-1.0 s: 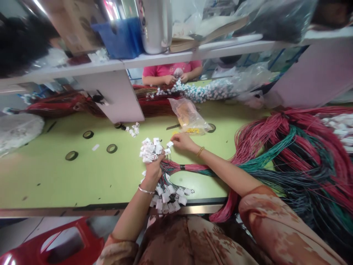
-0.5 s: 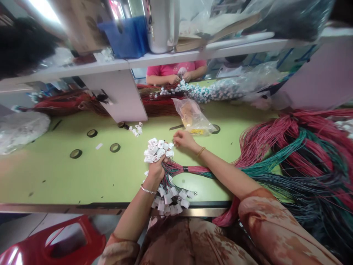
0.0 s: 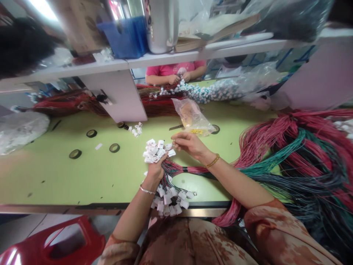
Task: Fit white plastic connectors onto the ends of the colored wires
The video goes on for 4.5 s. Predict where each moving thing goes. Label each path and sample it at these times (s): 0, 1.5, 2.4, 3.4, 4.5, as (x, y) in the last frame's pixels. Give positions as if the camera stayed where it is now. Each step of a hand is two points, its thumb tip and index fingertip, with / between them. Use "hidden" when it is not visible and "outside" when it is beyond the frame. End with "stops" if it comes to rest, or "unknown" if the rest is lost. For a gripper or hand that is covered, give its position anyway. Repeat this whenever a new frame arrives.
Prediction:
right hand: (174, 141)/(173, 139) (174, 153)/(167, 147) (181, 138)/(178, 138) (175, 138)/(174, 139) (174, 142)/(176, 141)

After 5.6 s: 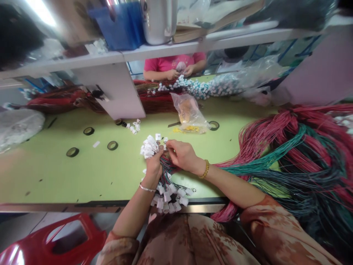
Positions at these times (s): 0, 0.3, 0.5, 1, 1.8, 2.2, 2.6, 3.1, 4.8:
right hand: (169, 149)/(165, 149) (164, 158)/(156, 149) (161, 164)/(152, 155) (167, 153)/(163, 153) (169, 145)/(170, 143) (174, 139)/(175, 138) (173, 139)/(173, 137) (172, 144)/(170, 145) (174, 137)/(171, 137)

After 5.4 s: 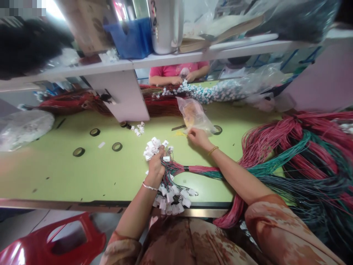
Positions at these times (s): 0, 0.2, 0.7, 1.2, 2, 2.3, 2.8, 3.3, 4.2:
small yellow insert: hidden (182, 138) (174, 141) (174, 141) hidden hidden hidden hidden hidden
left hand: (165, 145)/(161, 150) (166, 145)/(162, 148) (167, 148)/(164, 146) (167, 148)/(164, 146) (170, 150)/(165, 147) (170, 149)/(164, 147) (167, 147)/(159, 143) (166, 145)/(164, 148) (169, 150)/(164, 145)
right hand: (189, 135)/(188, 136) (182, 136)/(182, 135) (175, 140)/(174, 139) (175, 141)/(175, 140) (176, 148)/(171, 147) (175, 149)/(169, 141) (179, 139)/(176, 138) (188, 136)/(187, 138) (172, 142)/(172, 142)

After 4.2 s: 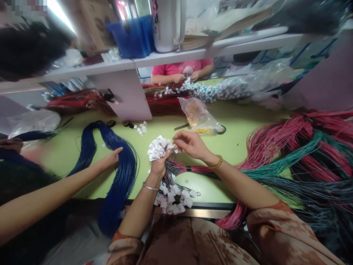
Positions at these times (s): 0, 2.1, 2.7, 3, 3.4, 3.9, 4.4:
small yellow insert: hidden hidden hidden (178, 137) (174, 144) stops
right hand: (174, 142)/(174, 142) (187, 136)/(184, 136) (190, 134)/(190, 135) (179, 139)/(179, 137) (174, 145)/(175, 145) (177, 146)/(176, 147) (179, 146)/(179, 144)

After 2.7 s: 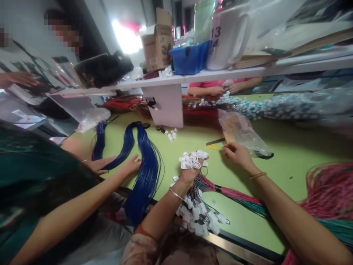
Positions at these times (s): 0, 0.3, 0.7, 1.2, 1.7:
small yellow insert: hidden (214, 149) (209, 156) stops
right hand: (225, 149)/(224, 150) (215, 152)/(214, 150) (209, 157)/(209, 157) (213, 158)/(211, 159) (214, 159)/(214, 157)

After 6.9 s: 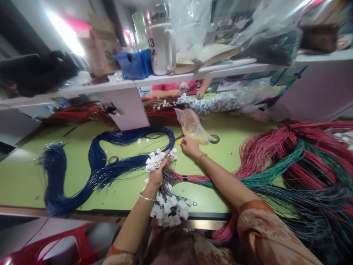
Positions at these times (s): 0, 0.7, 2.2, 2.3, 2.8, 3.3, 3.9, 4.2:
small yellow insert: hidden hidden hidden hidden hidden (176, 147) (170, 155) hidden
right hand: (182, 146)/(182, 147) (170, 149)/(168, 149) (176, 149)/(171, 146) (185, 141)/(182, 141) (184, 147)/(184, 147) (178, 145)/(177, 144) (174, 155)/(171, 157) (173, 157)/(172, 157)

